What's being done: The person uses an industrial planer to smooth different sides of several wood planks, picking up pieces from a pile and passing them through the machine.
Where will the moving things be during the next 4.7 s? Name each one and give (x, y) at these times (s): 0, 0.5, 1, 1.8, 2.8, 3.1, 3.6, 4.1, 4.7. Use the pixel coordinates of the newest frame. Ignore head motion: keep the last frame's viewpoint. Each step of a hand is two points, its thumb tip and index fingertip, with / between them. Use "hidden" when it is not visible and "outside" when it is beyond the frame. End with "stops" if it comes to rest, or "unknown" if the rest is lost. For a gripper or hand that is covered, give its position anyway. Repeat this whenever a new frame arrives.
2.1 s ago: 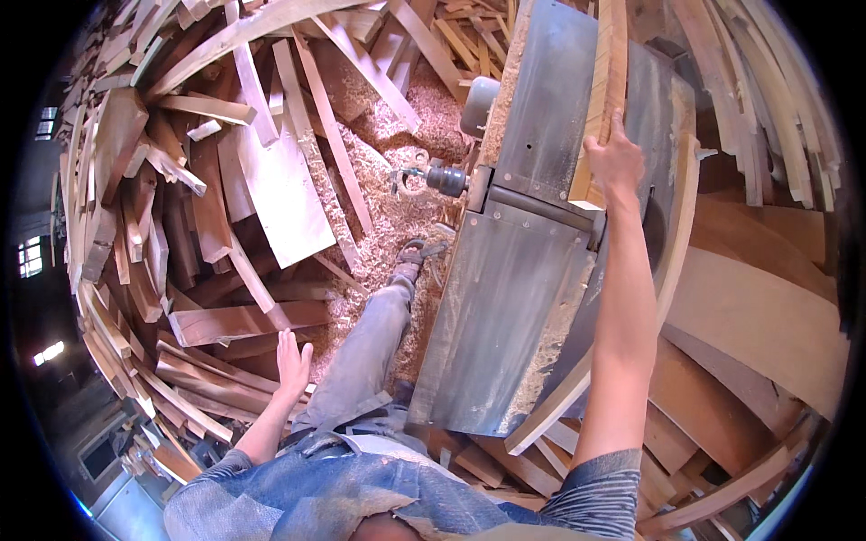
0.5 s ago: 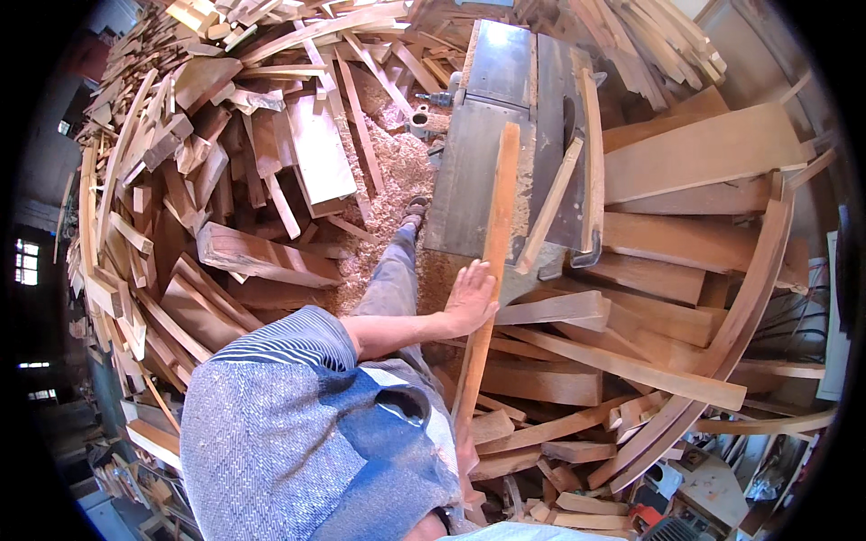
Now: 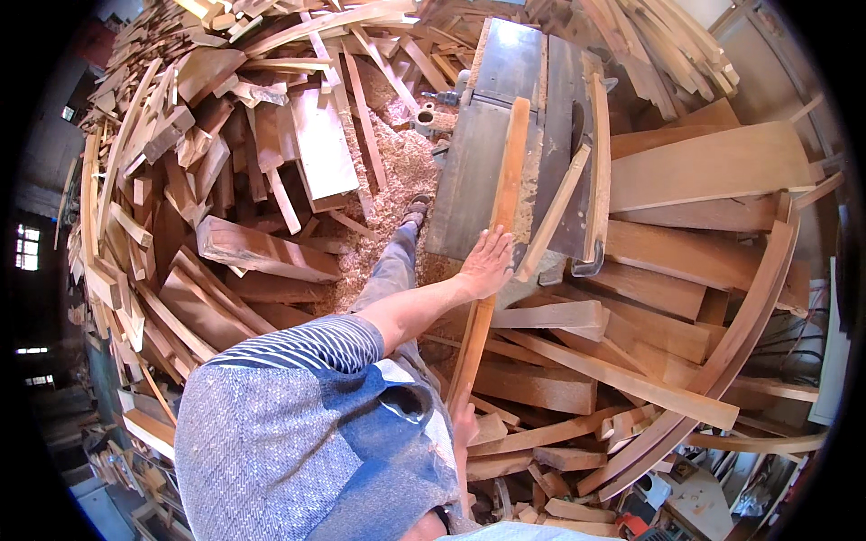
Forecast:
long thick wooden plank: (490, 270) (495, 235) (503, 186) (513, 130) (524, 96) (525, 72) (529, 62) (529, 48) (511, 96)
left hand: (511, 272)/(508, 244) (511, 238)/(508, 212) (515, 186)/(513, 162) (530, 123)/(526, 106) (542, 68)/(537, 54) (508, 63)/(498, 49) (341, 224)/(328, 215) (341, 213)/(325, 207) (470, 152)/(474, 155)
right hand: (449, 405)/(471, 386) (453, 377)/(475, 354) (464, 326)/(487, 299) (486, 242)/(508, 214) (510, 154)/(528, 129) (515, 125)/(532, 103) (524, 95)/(539, 78) (526, 82)/(541, 67) (519, 161)/(516, 154)

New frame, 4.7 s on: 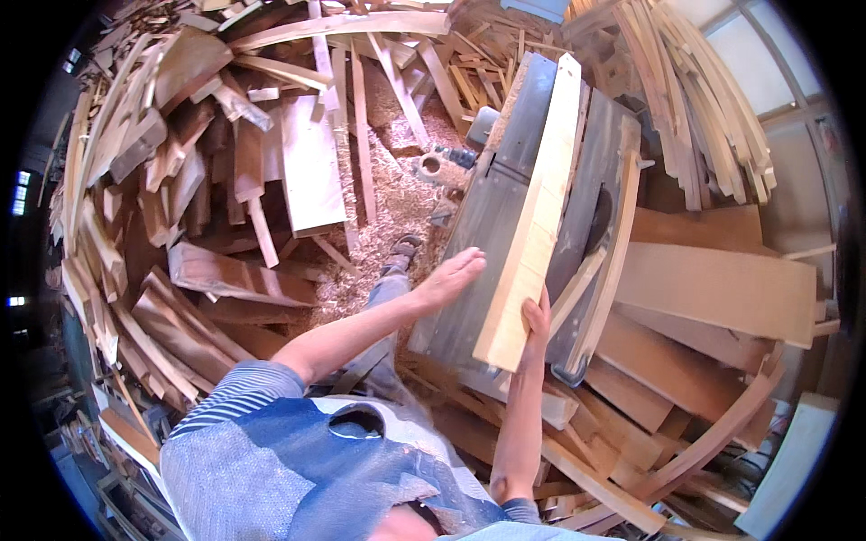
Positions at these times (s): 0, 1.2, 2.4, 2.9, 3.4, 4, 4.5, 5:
long thick wooden plank: (544, 203) (562, 339) (536, 346) (534, 354) (505, 365) (381, 320) (393, 347) (399, 343)
short tan wooden batten: (576, 289) (562, 362) (576, 336) (576, 336) (576, 336) (578, 328) (533, 397) (522, 420)
left hand: (478, 264)/(481, 256) (537, 298)/(605, 291) (526, 341)/(558, 343) (510, 358)/(521, 361) (526, 258)/(539, 279) (345, 250)/(377, 250) (365, 287)/(388, 292) (393, 296)/(400, 295)
right hand: (531, 299)/(529, 272) (541, 386)/(549, 390) (510, 479)/(576, 470) (464, 484)/(498, 479) (426, 514)/(448, 504) (534, 379)/(542, 378) (496, 448)/(496, 440) (500, 470)/(499, 458)

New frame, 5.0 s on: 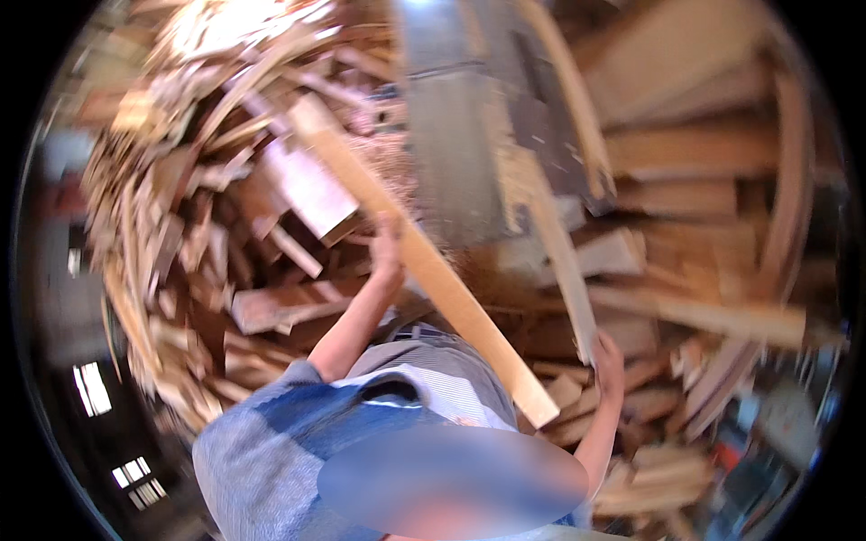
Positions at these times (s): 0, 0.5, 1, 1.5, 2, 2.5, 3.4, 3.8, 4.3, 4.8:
long thick wooden plank: (417, 257) (435, 291) (451, 290) (437, 294) (442, 301) (461, 309) (466, 290) (475, 271) stops
short tan wooden batten: (560, 257) (471, 240) stops
left hand: (380, 215)/(396, 219) (366, 215)/(386, 213) (385, 204)/(407, 209) (370, 214)/(387, 212) (379, 210)/(402, 213) (402, 208)/(421, 214) (409, 209)/(403, 222) (405, 196)/(419, 211) (414, 201)/(431, 211) (415, 203)/(426, 213)
right hand: (591, 340)/(587, 329) (517, 288)/(523, 288) (660, 383)/(663, 383) (628, 370)/(632, 369) (551, 398)/(549, 396) (551, 397)/(547, 394) (561, 362)/(558, 360) (594, 338)/(595, 333) (636, 362)/(637, 358) (618, 372)/(617, 368)

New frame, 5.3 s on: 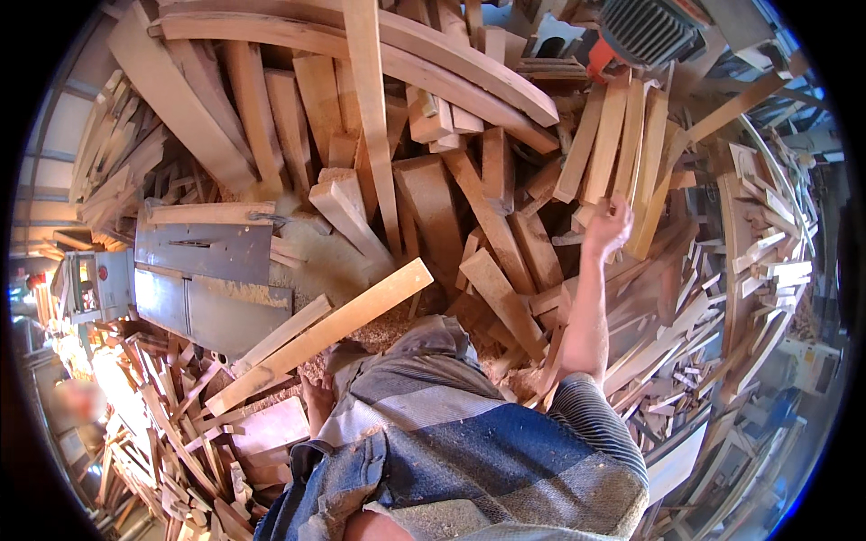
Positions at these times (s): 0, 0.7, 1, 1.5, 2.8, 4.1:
long thick wooden plank: (325, 334) (325, 334) (325, 334) (325, 334) (325, 334) (297, 348)
thin orange wooden strip: (629, 142) (634, 171) (596, 193) (322, 274) (257, 364) (257, 312)
thin pale wooden strip: hidden hidden (622, 195) (622, 195) (425, 158) (240, 219)
left hand: (296, 374)/(307, 375) (339, 362)/(338, 367) (342, 367)/(340, 369) (366, 295)/(370, 279) (295, 384)/(303, 377) (255, 359)/(260, 364)
right hand: (603, 201)/(613, 195) (630, 230)/(623, 232) (567, 257)/(560, 256) (486, 281)/(490, 271) (466, 262)/(479, 249) (394, 228)/(405, 223)

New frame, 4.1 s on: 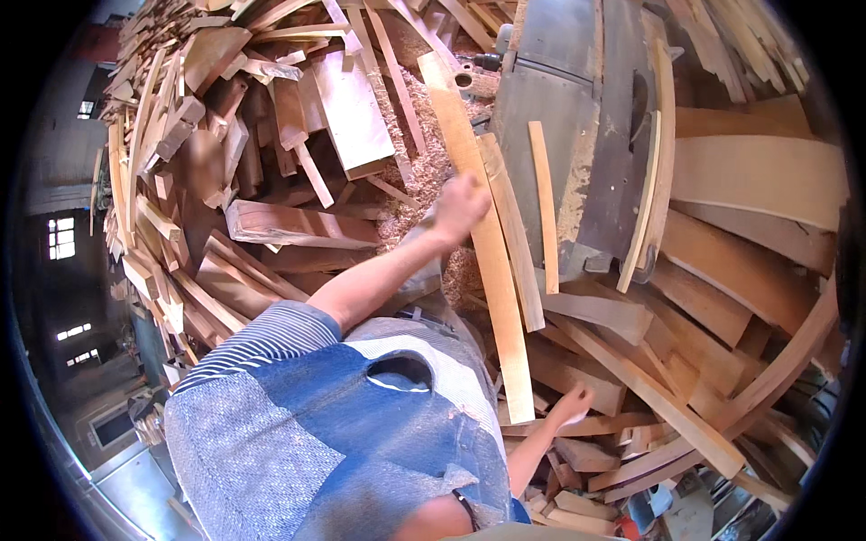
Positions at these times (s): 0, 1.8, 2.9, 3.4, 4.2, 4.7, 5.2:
long thick wooden plank: (484, 230) (592, 300) (596, 288) (596, 296) (579, 304) (562, 303) (555, 304)
left hand: (492, 192)/(479, 190) (614, 259)/(613, 245) (624, 232)/(619, 217) (621, 243)/(617, 228) (598, 303)/(609, 326) (585, 320)/(587, 334) (577, 322)/(586, 332)
right hand: (581, 381)/(580, 385) (524, 473)/(516, 466) (523, 455)/(524, 448) (506, 459)/(523, 460) unknown

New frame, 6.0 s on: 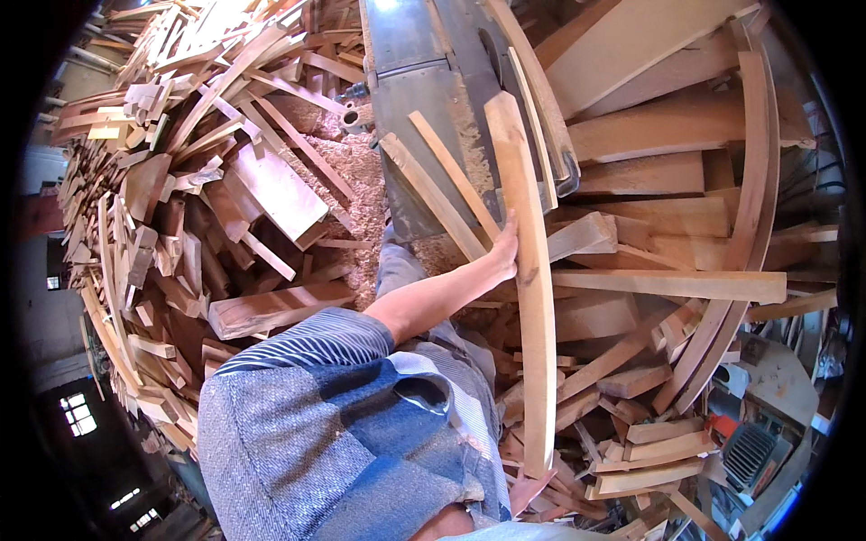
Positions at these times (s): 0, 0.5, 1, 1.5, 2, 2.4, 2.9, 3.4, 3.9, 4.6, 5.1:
long thick wooden plank: (533, 264) (532, 246) (543, 231) (540, 228) (537, 232) (536, 231) (541, 247) (542, 214) (548, 211) (543, 199) (541, 190)
left hand: (505, 207)/(528, 219) (519, 188)/(511, 182) (528, 173)/(518, 164) (522, 162)/(513, 156) (520, 157)/(511, 154) (518, 159)/(510, 155) (531, 191)/(525, 183) (522, 152)/(512, 144) (525, 145)/(513, 137) (518, 132)/(507, 125) (516, 124)/(503, 118)

